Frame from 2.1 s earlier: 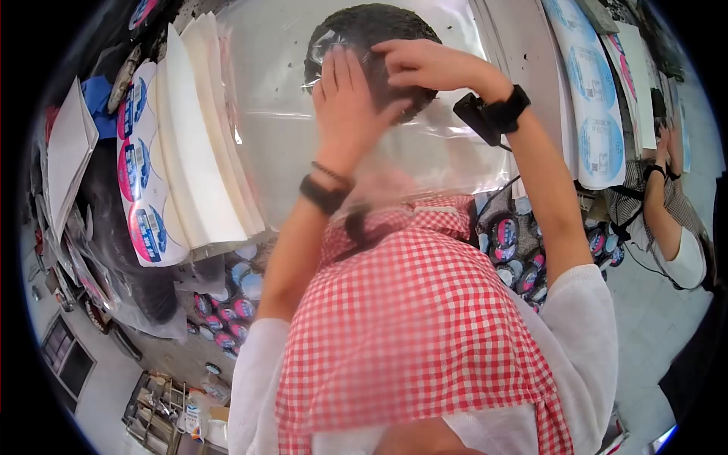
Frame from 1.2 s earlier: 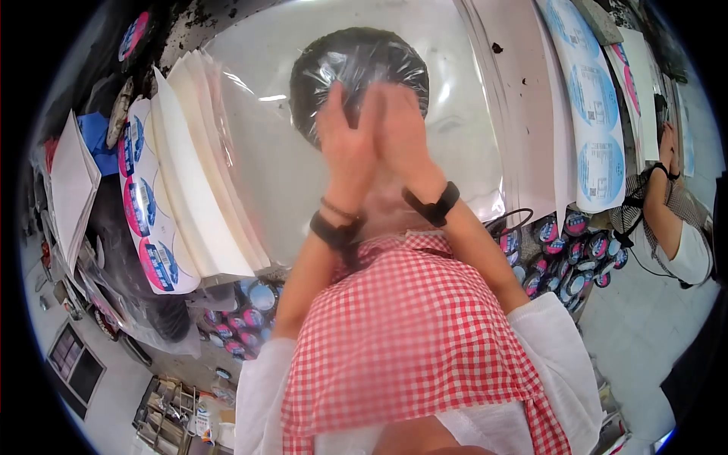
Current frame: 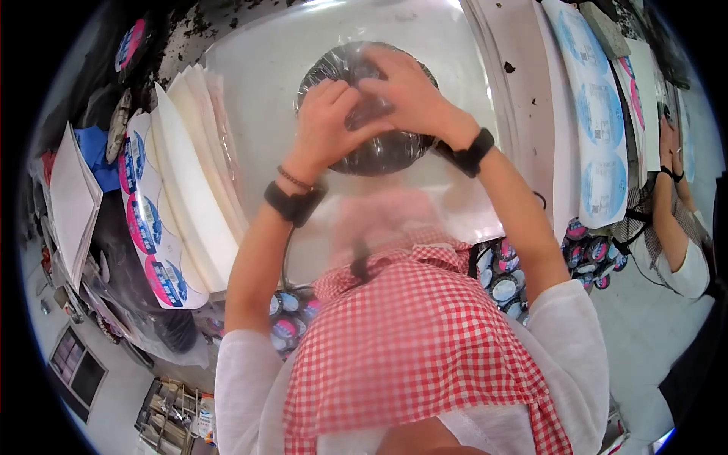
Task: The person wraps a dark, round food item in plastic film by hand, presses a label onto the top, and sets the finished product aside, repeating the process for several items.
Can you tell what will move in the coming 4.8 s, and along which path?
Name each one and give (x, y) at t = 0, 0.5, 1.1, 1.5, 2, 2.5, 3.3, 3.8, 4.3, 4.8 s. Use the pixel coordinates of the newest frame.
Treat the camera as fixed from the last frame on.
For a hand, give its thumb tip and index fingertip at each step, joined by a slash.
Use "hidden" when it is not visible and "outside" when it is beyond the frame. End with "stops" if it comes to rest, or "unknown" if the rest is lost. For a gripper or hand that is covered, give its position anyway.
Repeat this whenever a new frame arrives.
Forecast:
dark round seaweed cake: (367, 109) (379, 118) (396, 124) (389, 125) (390, 127) (387, 124) (378, 120) (376, 121) (379, 113) (370, 126)
clear plastic film sheet: (367, 107) (379, 118) (396, 124) (389, 125) (390, 127) (387, 124) (378, 120) (376, 121) (379, 113) (370, 126)
round light blue label: (603, 189) (603, 189) (603, 189) (603, 189) (604, 181) (674, 275) (380, 120) (376, 122) (382, 111) hidden
left hand: (380, 133)/(358, 103) (380, 116)/(374, 104) (405, 128)/(411, 100) (400, 117)/(406, 101) (400, 116)/(404, 101) (400, 117)/(379, 68) (396, 131)/(376, 101) (296, 122)/(296, 88) (320, 150)/(294, 127) (175, 262)/(179, 259)
right hand: (368, 110)/(363, 84) (391, 148)/(395, 85) (438, 167)/(439, 128) (553, 204)/(562, 198) (588, 196)/(594, 192) (664, 275)/(671, 271) (384, 109)/(379, 70) (343, 125)/(338, 89) (428, 121)/(464, 87) (384, 175)/(373, 139)

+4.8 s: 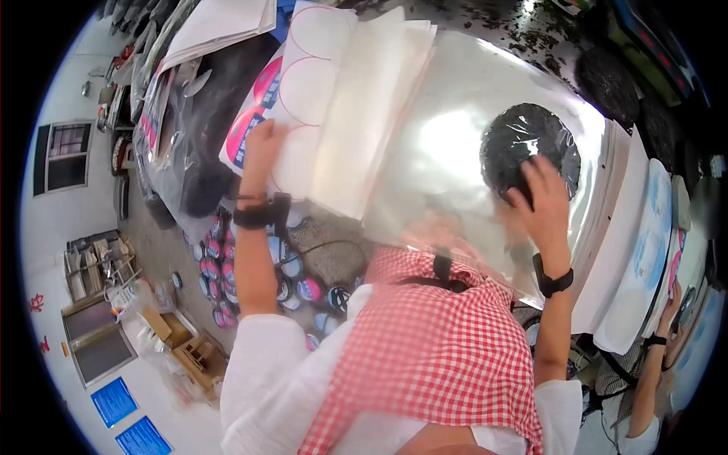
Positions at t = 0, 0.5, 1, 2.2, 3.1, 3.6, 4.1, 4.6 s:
dark round seaweed cake: (530, 157) (527, 154) (528, 156) (533, 160) (516, 150) hidden hidden hidden
dark round seaweed cake: (607, 85) (607, 85) (607, 85) hidden hidden (604, 85) (600, 85) (503, 166)
clear plastic film sheet: (530, 157) (527, 154) (528, 156) (533, 160) (516, 150) hidden hidden hidden
round pink and blue label: (245, 139) (258, 138) (259, 130) (93, 173) (522, 139) hidden hidden hidden
left hand: (286, 129)/(287, 131) (282, 155)/(267, 145) (266, 151)/(261, 145) (117, 179)/(115, 181) (523, 174)/(543, 154) (190, 153)/(206, 25) (487, 91)/(495, 83) (494, 142)/(483, 117)
right hand: (515, 195)/(526, 166) (525, 175)/(543, 148) (526, 175)/(543, 148) (554, 193)/(578, 175) (538, 184)/(558, 163) (631, 99)/(639, 111) (633, 105)/(636, 114) (544, 190)/(564, 179)

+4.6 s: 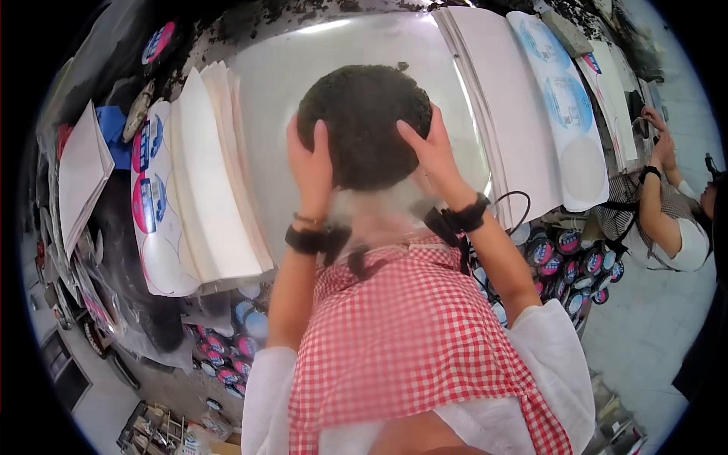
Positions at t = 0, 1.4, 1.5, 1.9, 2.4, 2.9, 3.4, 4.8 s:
dark round seaweed cake: (364, 126) (353, 121) (353, 123) (354, 115) (352, 107) (349, 98) (346, 100) (355, 103)
clear plastic film sheet: (364, 131) (355, 154) (354, 151) (360, 126) (354, 119) (352, 114) (351, 111) (328, 120)
left hand: (320, 123)/(300, 108) (321, 223)/(316, 219) (308, 192)/(308, 188) (369, 141)/(335, 116) (363, 132)/(341, 102) (343, 115)/(337, 92) (340, 115)/(332, 93) (362, 96)/(362, 88)
right hand: (398, 125)/(417, 98) (367, 159)/(362, 146) (371, 159)/(369, 155) (374, 138)/(377, 119) (354, 132)/(355, 107) (363, 108)/(374, 86) (347, 108)/(353, 75) (509, 87)/(522, 82)

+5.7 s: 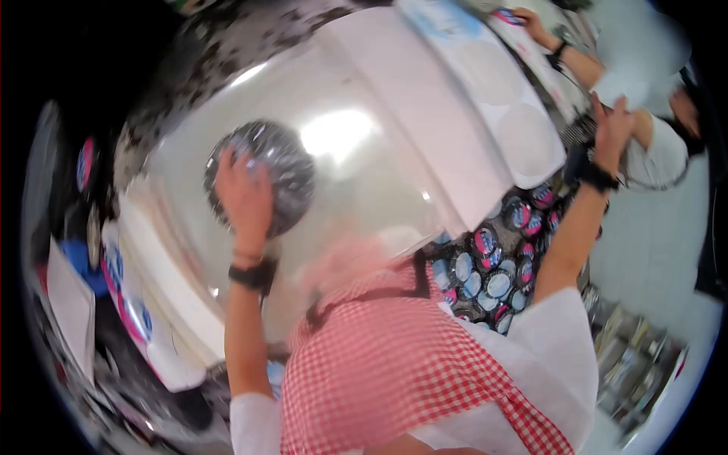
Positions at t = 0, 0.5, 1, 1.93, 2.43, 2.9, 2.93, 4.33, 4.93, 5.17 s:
dark round seaweed cake: (259, 179) (265, 181) (253, 185) (235, 176) (260, 182) (268, 174) (270, 173) hidden hidden hidden
dark round seaweed cake: hidden hidden hidden hidden hidden hidden hidden (261, 18) (269, 1) (252, 75)
clear plastic film sheet: (259, 179) (265, 181) (253, 185) (235, 176) (260, 182) (268, 174) (270, 173) hidden hidden hidden
round light blue label: (620, 85) (253, 173) (260, 180) (233, 182) hidden hidden hidden hidden hidden hidden
round pink and blue label: (134, 318) (134, 318) (134, 318) (134, 318) (134, 315) (108, 396) (108, 414) hidden hidden hidden
left hand: (261, 166)/(246, 154) (275, 185)/(263, 169) (214, 188)/(208, 164) (203, 258)/(196, 244) (147, 314)/(146, 314) (119, 416)/(116, 408) (118, 421)/(114, 411) (145, 444)/(89, 399) (134, 242)/(143, 198) (171, 195)/(173, 170)
right hand: (619, 93)/(614, 86) (296, 195)/(260, 180) (236, 184)/(225, 156) (270, 200)/(252, 168) (291, 234)/(262, 220) (313, 176)/(318, 130) (311, 173)/(320, 125) (277, 17)/(310, 1) outside (295, 51)/(292, 48)

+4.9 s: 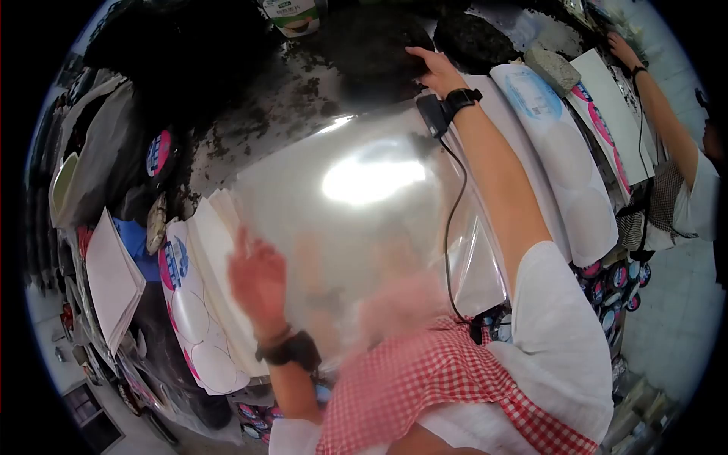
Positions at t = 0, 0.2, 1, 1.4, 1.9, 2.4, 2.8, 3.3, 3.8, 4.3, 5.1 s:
dark round seaweed cake: (375, 48) (365, 129) (365, 240) (366, 236) (365, 238) (363, 237) (363, 241) (361, 234) (354, 226) stops
clear plastic film sheet: (366, 216) (366, 216) (366, 216) (366, 216) (366, 216) (366, 216) (369, 246) (368, 217) (361, 208) (369, 190) (357, 200)
left hand: (225, 263)/(240, 222) (272, 228)/(272, 200) (337, 251)/(313, 237) (334, 256)/(311, 239) (323, 258)/(303, 240) (334, 307)/(326, 301) (340, 337)/(335, 336) (381, 252)/(345, 233) (367, 250)/(349, 223) (361, 243)/(345, 229) (364, 235)/(342, 215)
right hand: (406, 48)/(406, 49) (412, 119)/(405, 111) (361, 263)/(365, 217) (358, 269)/(345, 239) (404, 207)/(406, 179) (359, 263)/(344, 237) (358, 273)/(349, 255) (372, 263)/(379, 250) (367, 251)/(364, 224) (377, 236)/(378, 213) (368, 231)/(354, 208)

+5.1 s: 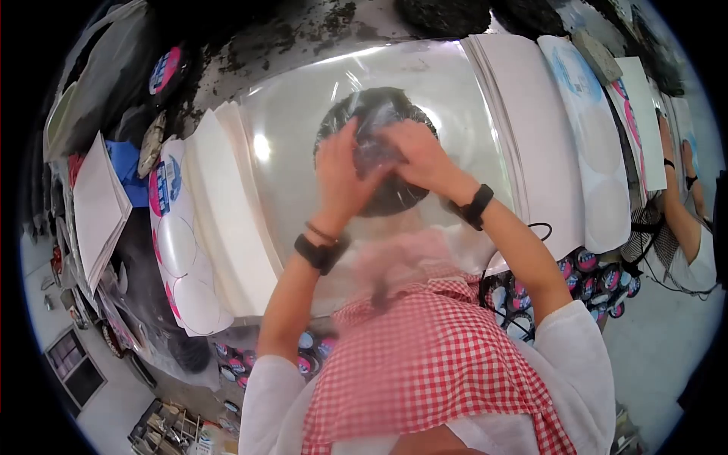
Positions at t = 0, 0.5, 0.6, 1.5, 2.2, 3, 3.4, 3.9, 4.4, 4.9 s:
clear plastic film sheet: (374, 136) (377, 141) (380, 143) (378, 147) (374, 154) (372, 156) (374, 154) (378, 155) stops
left hand: (388, 165)/(368, 138) (386, 156)/(373, 129) (387, 154)/(374, 127) (387, 150)/(384, 111) (388, 152)/(386, 120) (383, 138)/(387, 114) (397, 139)/(399, 116) (393, 137)/(398, 120) (392, 142)/(395, 127) (392, 141)/(395, 127)
right hand: (393, 162)/(383, 133) (394, 161)/(402, 124) (393, 161)/(407, 116) (393, 155)/(408, 108) (398, 153)/(405, 109) (389, 155)/(388, 115) (392, 158)/(400, 118) (559, 74)/(563, 67) (557, 79)/(560, 75) (558, 80)/(561, 75)

